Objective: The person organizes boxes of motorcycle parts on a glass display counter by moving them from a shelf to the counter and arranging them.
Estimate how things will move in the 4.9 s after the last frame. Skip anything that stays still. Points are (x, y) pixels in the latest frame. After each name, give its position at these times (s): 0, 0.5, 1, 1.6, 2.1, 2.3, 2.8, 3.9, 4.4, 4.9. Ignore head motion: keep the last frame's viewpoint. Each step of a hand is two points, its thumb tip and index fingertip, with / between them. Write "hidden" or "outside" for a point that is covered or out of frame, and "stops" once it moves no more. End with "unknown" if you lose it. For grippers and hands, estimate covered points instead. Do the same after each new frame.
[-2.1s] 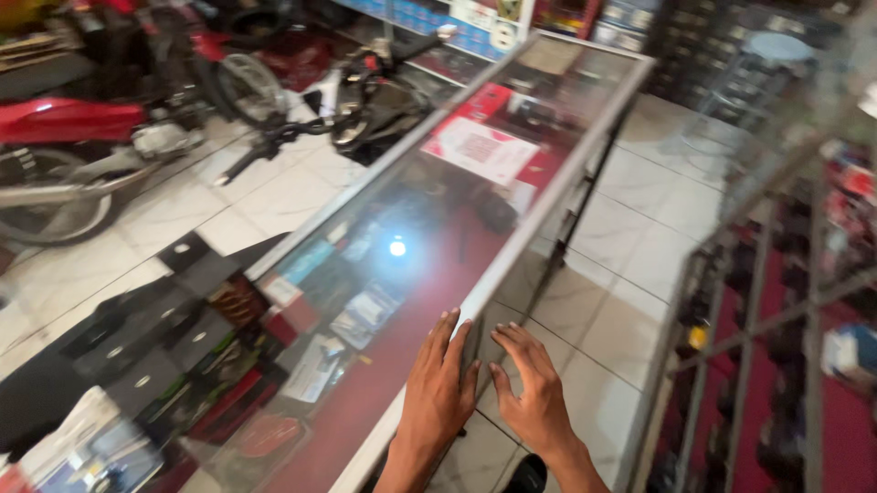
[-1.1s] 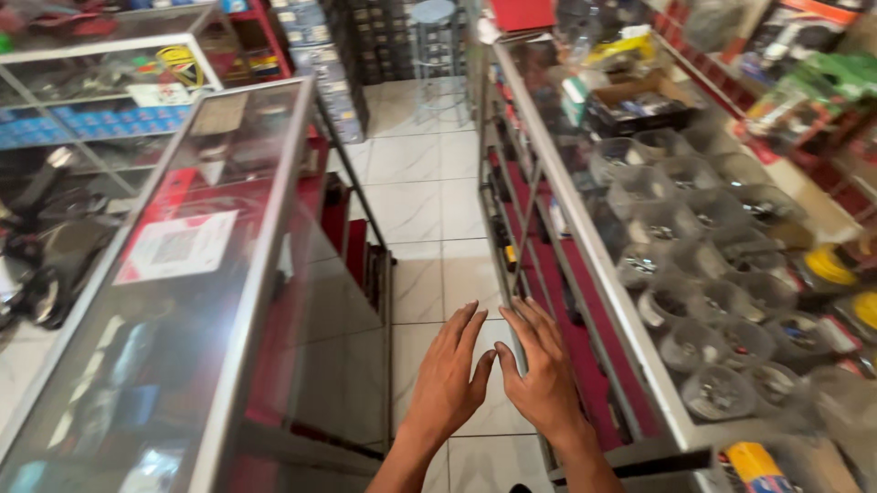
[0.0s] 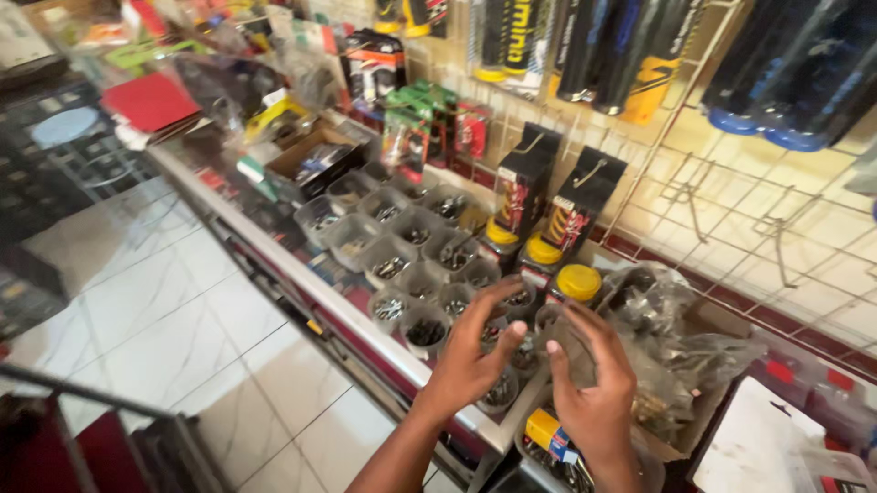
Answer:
black box with yellow spring picture: (578, 205) (578, 205) (596, 191) (575, 231) (564, 238) (572, 237) (580, 233) (298, 445) outside outside
left hand: (523, 326)/(516, 286) (580, 166)/(589, 141) (609, 172)/(598, 131) (607, 170)/(611, 158) (594, 158)/(601, 132) (573, 184)/(576, 150) (560, 269)/(554, 211) (323, 490)/(296, 444) outside outside
right hand: (554, 342)/(567, 307) (579, 232)/(622, 190) (584, 221)/(624, 182) (566, 253)/(616, 215) (560, 264)/(613, 227) (564, 264)/(613, 227) (575, 263)/(609, 228) (340, 476)/(334, 406) outside outside

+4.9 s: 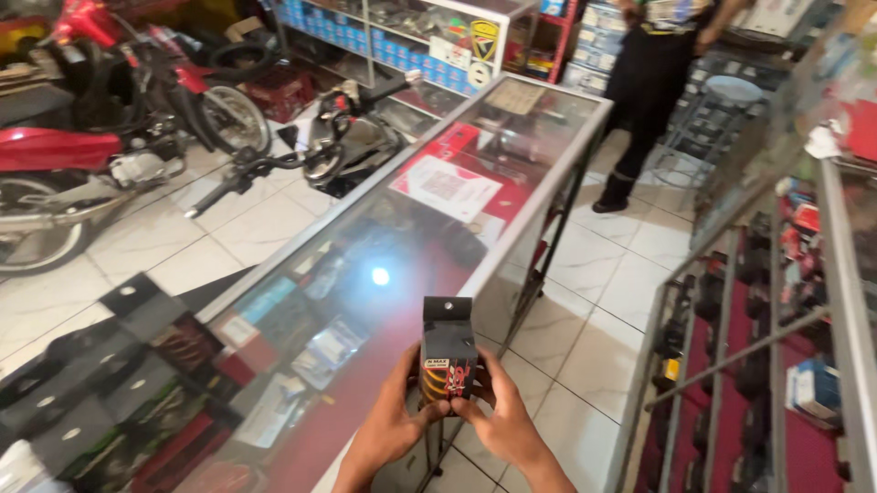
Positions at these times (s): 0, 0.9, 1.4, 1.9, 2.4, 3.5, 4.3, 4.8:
black box with yellow spring picture: (447, 353) (347, 348) (282, 370) (279, 370) (277, 372) (300, 337) hidden hidden
left hand: (451, 407)/(427, 342) (367, 391)/(310, 356) (324, 400)/(257, 388) (308, 412)/(263, 402) (312, 411)/(261, 405) (384, 363)/(357, 345) (615, 400)/(618, 368) outside
right hand: (452, 402)/(466, 346) (381, 379)/(355, 327) (325, 387)/(288, 353) (320, 393)/(292, 349) (314, 393)/(298, 353) (376, 342)/(383, 337) (641, 400)/(646, 399) outside

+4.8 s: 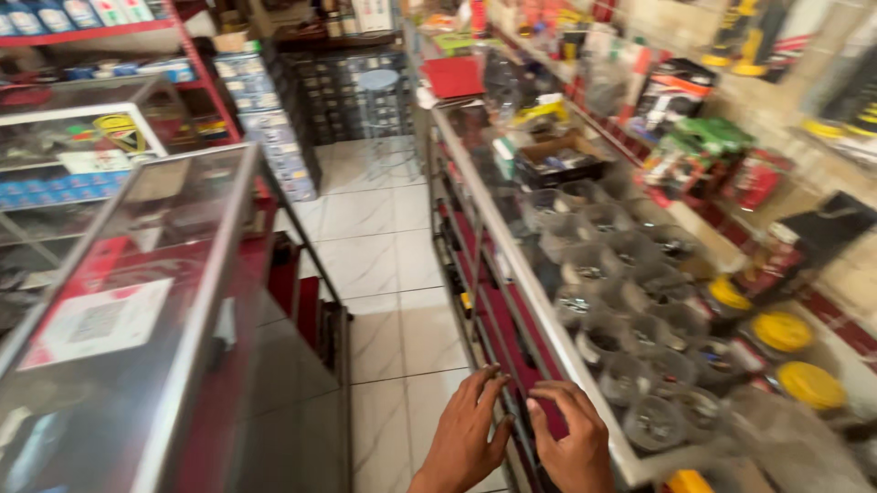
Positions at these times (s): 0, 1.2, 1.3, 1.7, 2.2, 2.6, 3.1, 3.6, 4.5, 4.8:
black box with yellow spring picture: (795, 252) (814, 196) (815, 204) (829, 214) (812, 222) (785, 229) (779, 226) (744, 234) (476, 261) (448, 314)
left hand: (511, 416)/(506, 374) (809, 179)/(828, 177) (841, 163)/(862, 170) (854, 181)/(876, 177) outside (874, 179)/(876, 169) (870, 174)/(865, 196) (701, 254)/(737, 229) (479, 303)/(469, 271) (453, 358)/(433, 317)
right hand: (533, 401)/(536, 389) (762, 268)/(828, 257) (771, 253)/(850, 241) (776, 258)/(849, 248) (783, 253)/(834, 245) (750, 270)/(815, 249) (755, 257)/(823, 234) (708, 276)/(772, 259) (494, 309)/(502, 280) (472, 360)/(471, 328)

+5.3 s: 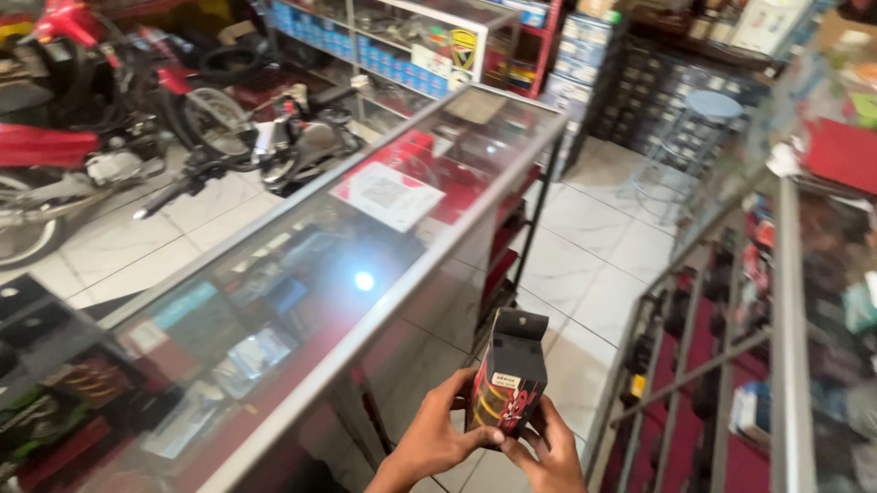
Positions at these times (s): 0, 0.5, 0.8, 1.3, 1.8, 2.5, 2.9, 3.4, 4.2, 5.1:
black box with yellow spring picture: (508, 377) (323, 372) (253, 399) (223, 344) (159, 343) (141, 347) (138, 355) (125, 357) (93, 312) hidden
left hand: (503, 438)/(490, 373) (338, 431)/(307, 363) (285, 450)/(230, 405) (300, 441)/(234, 410) (263, 394)/(204, 370) (256, 403)/(208, 374) (257, 403)/(204, 378) (254, 409)/(206, 382) (300, 394)/(282, 355) (730, 472)/(750, 433)
right hand: (502, 441)/(519, 389) (355, 422)/(357, 366) (304, 434)/(289, 374) (268, 377)/(241, 329) (224, 364)/(187, 331) (206, 366)/(172, 334) (207, 374)/(171, 333) (203, 378)/(164, 331) (350, 378)/(343, 353) (754, 459)/(769, 427)

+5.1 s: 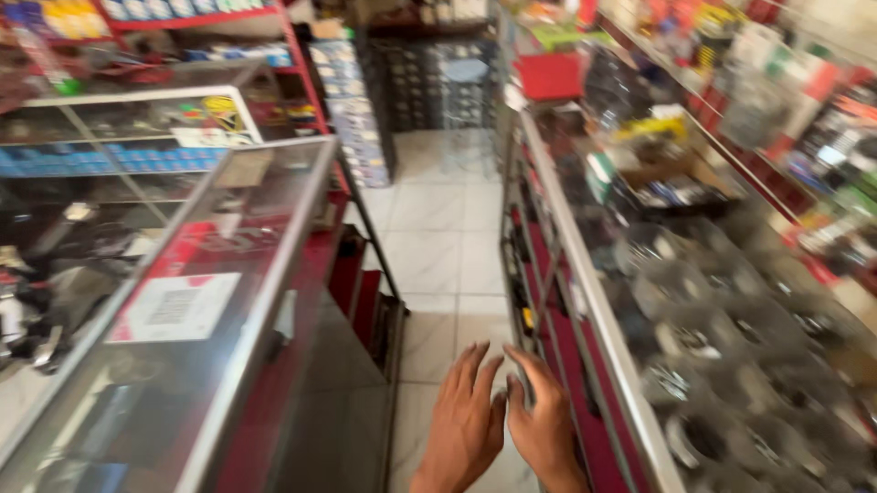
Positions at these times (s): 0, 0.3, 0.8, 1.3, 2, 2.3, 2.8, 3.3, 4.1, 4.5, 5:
small red blister pack with bulb: hidden outside outside outside outside outside outside outside outside (764, 330) (643, 328)
left hand: (500, 397)/(497, 358) (575, 396)/(578, 359) (625, 356)/(633, 323) (613, 297)/(629, 267) (751, 235)/(780, 217) outside outside outside outside (766, 277)/(768, 281) (654, 267)/(678, 251)
right hand: (513, 375)/(510, 343) (593, 379)/(600, 348) (643, 344)/(660, 326) (816, 295)/outside outside outside outside outside outside (801, 294)/(794, 293) (656, 312)/(690, 304)

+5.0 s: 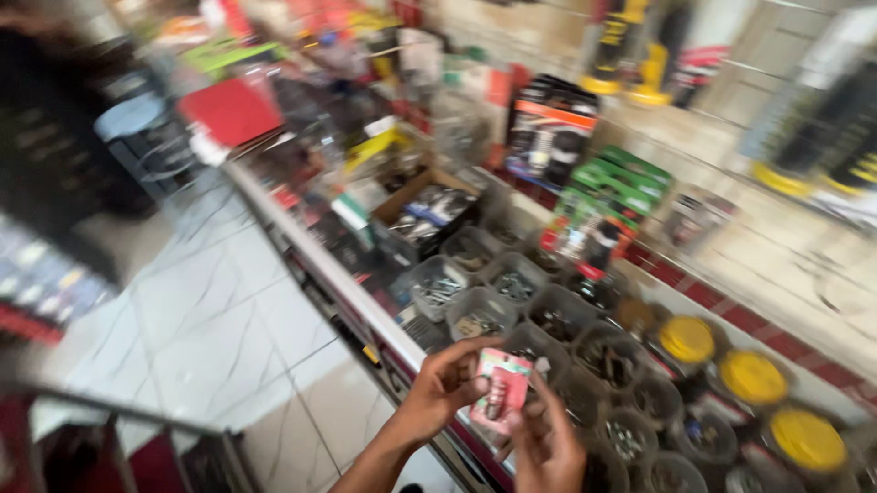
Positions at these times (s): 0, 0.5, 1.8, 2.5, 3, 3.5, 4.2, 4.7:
small red blister pack with bulb: (500, 390) (391, 462) outside outside hidden hidden hidden hidden
left hand: (489, 383)/(497, 342) outside/(356, 426) outside unknown
right hand: (513, 411)/(533, 374) (415, 482)/(414, 435) outside outside outside unknown

